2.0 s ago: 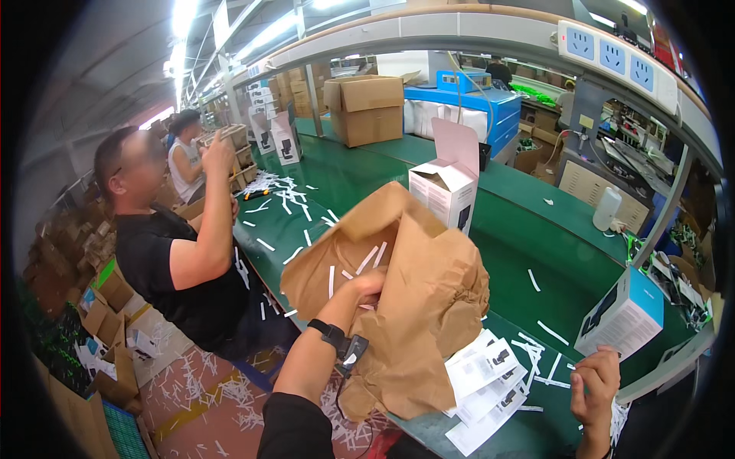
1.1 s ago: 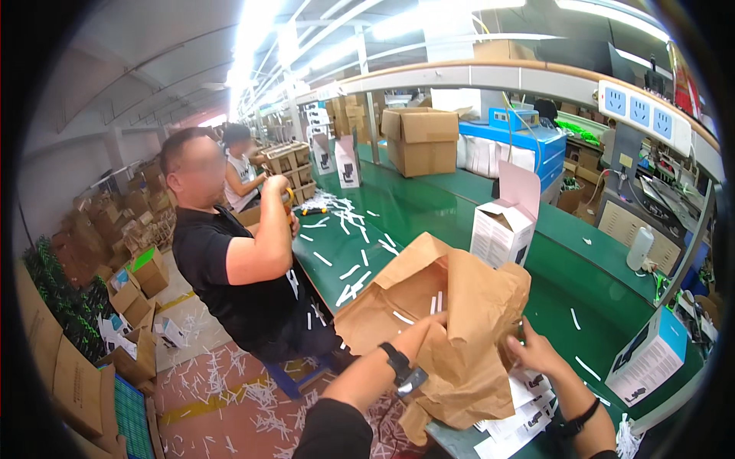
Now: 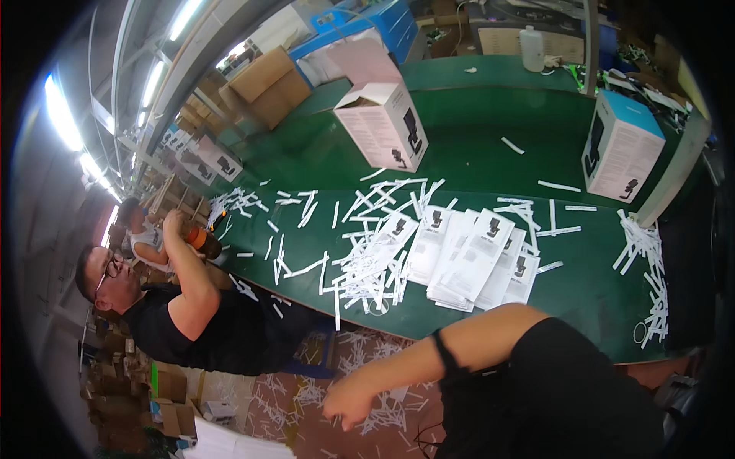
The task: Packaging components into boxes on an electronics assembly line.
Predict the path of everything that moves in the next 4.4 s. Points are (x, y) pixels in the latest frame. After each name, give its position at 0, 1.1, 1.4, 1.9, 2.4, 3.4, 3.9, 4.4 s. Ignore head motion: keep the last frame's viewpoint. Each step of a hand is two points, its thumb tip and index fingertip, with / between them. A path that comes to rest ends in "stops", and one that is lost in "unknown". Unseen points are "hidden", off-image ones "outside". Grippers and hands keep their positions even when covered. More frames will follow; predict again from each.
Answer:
thick stack of white leaflets: (235, 444) (627, 259) (641, 262) stops
loose pile of white leaflets: (473, 259) (473, 259) (473, 259) (473, 259) (473, 259) (473, 259) (473, 259) (483, 282)
white folded leaflet: (385, 243) (385, 243) (385, 243) (387, 223) (396, 236) (294, 303) (456, 255) (460, 270)
left hand: (353, 397)/(341, 346) (430, 262)/(388, 239) (436, 260)/(407, 235) (394, 227)/(388, 215) (456, 244)/(433, 232) (294, 291)/(287, 284) (478, 232)/(458, 202) (474, 254)/(445, 243)
right hand: (349, 430)/(327, 417) (629, 268)/(624, 253) (655, 270)/(669, 244) (501, 286)/(524, 268) (504, 295)/(525, 291) (518, 296)/(532, 283) (524, 283)/(519, 268) (500, 306)/(520, 298)

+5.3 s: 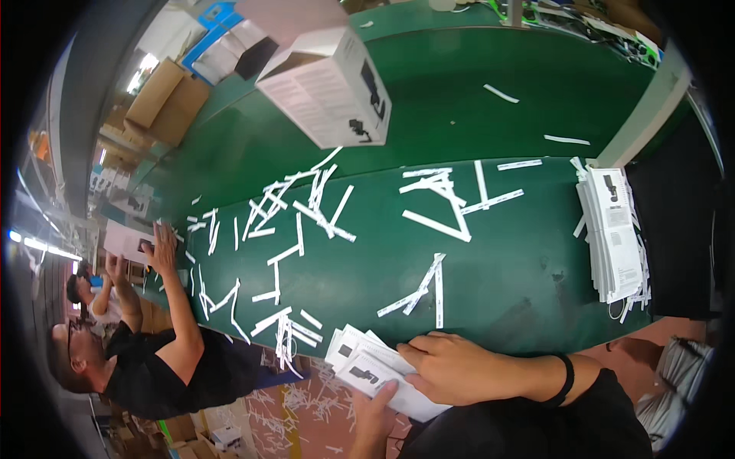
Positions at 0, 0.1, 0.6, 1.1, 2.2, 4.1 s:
loose pile of white leaflets: (385, 373) (386, 379) (359, 407) (496, 315) (358, 282) (361, 210)
white product box with blue lid: (327, 88) (327, 88) (327, 88) (327, 88) (327, 88) (414, 53)
left hand: (394, 383)/(372, 356) (398, 384)/(379, 359) (391, 404)/(370, 372) (488, 347)/(434, 250) (377, 258)/(354, 228) (384, 7)/outside
right hand: (414, 378)/(407, 346) (407, 397)/(401, 353) (394, 426)/(382, 348) (479, 343)/(516, 274) (409, 315)/(410, 250) (446, 21)/(454, 26)

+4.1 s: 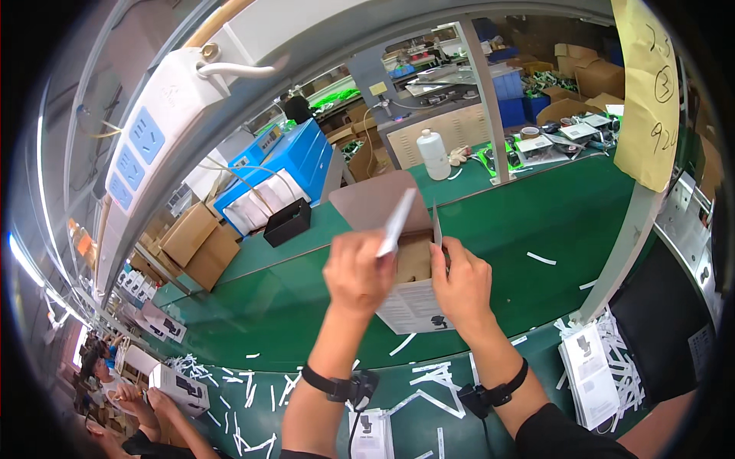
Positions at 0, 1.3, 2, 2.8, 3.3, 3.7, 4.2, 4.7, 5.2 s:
white product box with blue lid: (411, 281) (425, 271) (446, 272) (458, 278) (467, 272) (473, 270) (484, 259) (501, 257) (477, 275)
left hand: (385, 245)/(380, 236) (373, 248)/(374, 226) (417, 236)/(388, 205) (447, 255)/(437, 235) (458, 274)/(449, 246) (467, 278)/(453, 256) (473, 256)/(469, 246) (494, 241)/(489, 241) (357, 438)/(314, 409)
right hand: (435, 248)/(443, 246) (455, 258)/(452, 228) (469, 228)/(466, 193) (486, 238)/(488, 226) (512, 238)/(503, 232) (522, 244)/(513, 237) (517, 237)/(515, 227) (530, 213)/(530, 201) (520, 234)/(531, 211)

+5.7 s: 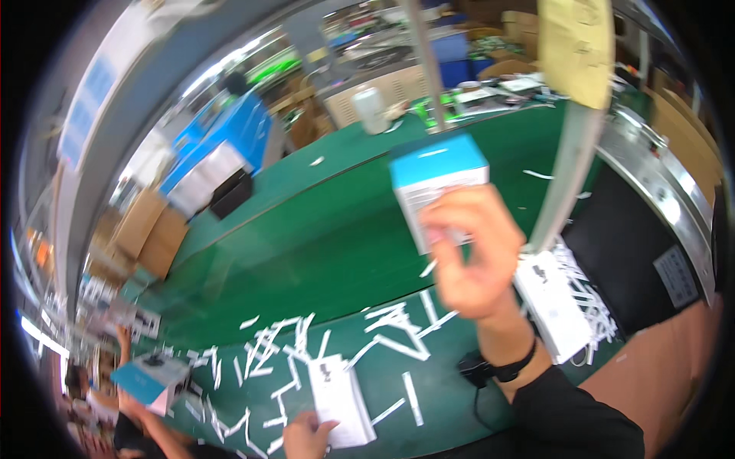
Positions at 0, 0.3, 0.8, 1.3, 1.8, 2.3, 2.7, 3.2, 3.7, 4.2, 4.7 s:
loose pile of white leaflets: (341, 400) (333, 383) (343, 395) (350, 396) (350, 398) (352, 385) (352, 389) (353, 389) (358, 404) (350, 398) (346, 400)
white product box with blue lid: (155, 381) (155, 381) (155, 381) (155, 381) (155, 381) (155, 381) (155, 381) (155, 381) (155, 381) (155, 381) (186, 314)
left hand: (336, 426)/(319, 416) (320, 419)/(300, 415) (337, 390)/(309, 373) (368, 392)/(332, 383) (372, 395)/(326, 376) (371, 393)/(341, 366) (378, 391)/(348, 372) (378, 390)/(349, 373) (380, 400)/(348, 380) (371, 400)/(329, 384) (186, 307)/(147, 304)
right hand: (437, 224)/(431, 216) (421, 266)/(416, 247) (349, 280)/(341, 277) (345, 313)/(336, 313) (345, 308)/(337, 308) (357, 293)/(347, 293) (356, 303)/(346, 305) (358, 309)/(348, 309) (364, 310)/(353, 310) (365, 321)/(354, 323) (374, 308)/(365, 310)

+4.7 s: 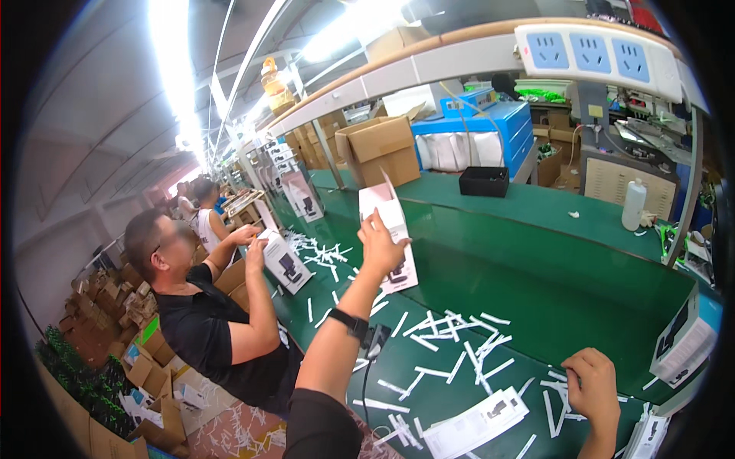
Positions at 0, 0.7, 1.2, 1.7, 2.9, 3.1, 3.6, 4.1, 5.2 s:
white folded leaflet: hidden hidden hidden hidden (520, 346) (622, 262) (625, 260) hidden hidden
white product box with blue lid: (389, 243) (410, 239) (597, 308) (622, 320) (644, 315) (661, 317) (673, 310) (693, 311) (675, 318)
left hand: (405, 242)/(371, 208) (418, 230)/(411, 213) (624, 271)/(621, 249) (577, 347)/(577, 310) (514, 356)/(511, 326) (627, 261)/(615, 237) (625, 273)/(621, 218) (619, 269)/(616, 227) (640, 286)/(641, 260)
right hand: (573, 371)/(568, 368) (589, 360)/(586, 357) (582, 347)/(635, 296) (614, 342)/(654, 296) (622, 347)/(652, 299) (623, 350)/(665, 300) (627, 342)/(663, 300) (662, 313)/(675, 293) (667, 313)/(666, 297)

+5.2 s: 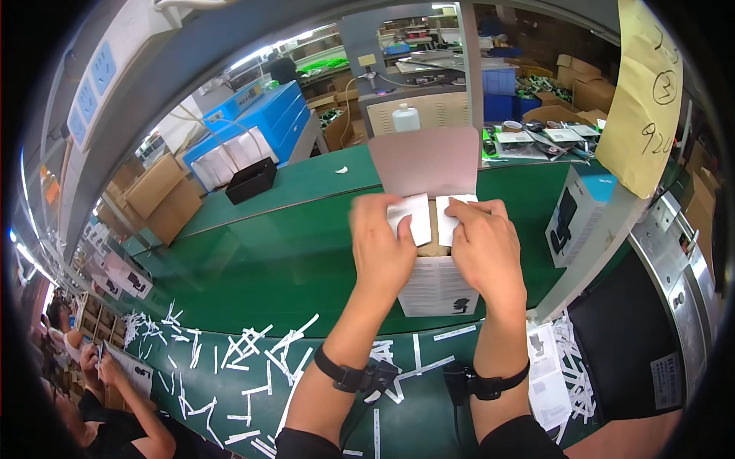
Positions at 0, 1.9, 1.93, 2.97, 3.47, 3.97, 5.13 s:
white product box with blue lid: (436, 252) (476, 261) (474, 261) (498, 255) (502, 252) (497, 251) (519, 247)
left hand: (401, 219)/(384, 193) (490, 256)/(482, 203) (488, 253)/(480, 202) (488, 269)/(499, 233) (490, 266)/(496, 244) (492, 247)/(500, 229) (305, 414)/(286, 398)
right hand: (462, 229)/(453, 211) (523, 256)/(516, 199) (522, 250)/(516, 198) (529, 257)/(519, 234) (522, 268)/(515, 242) (518, 246)/(518, 232) (305, 315)/(311, 313)

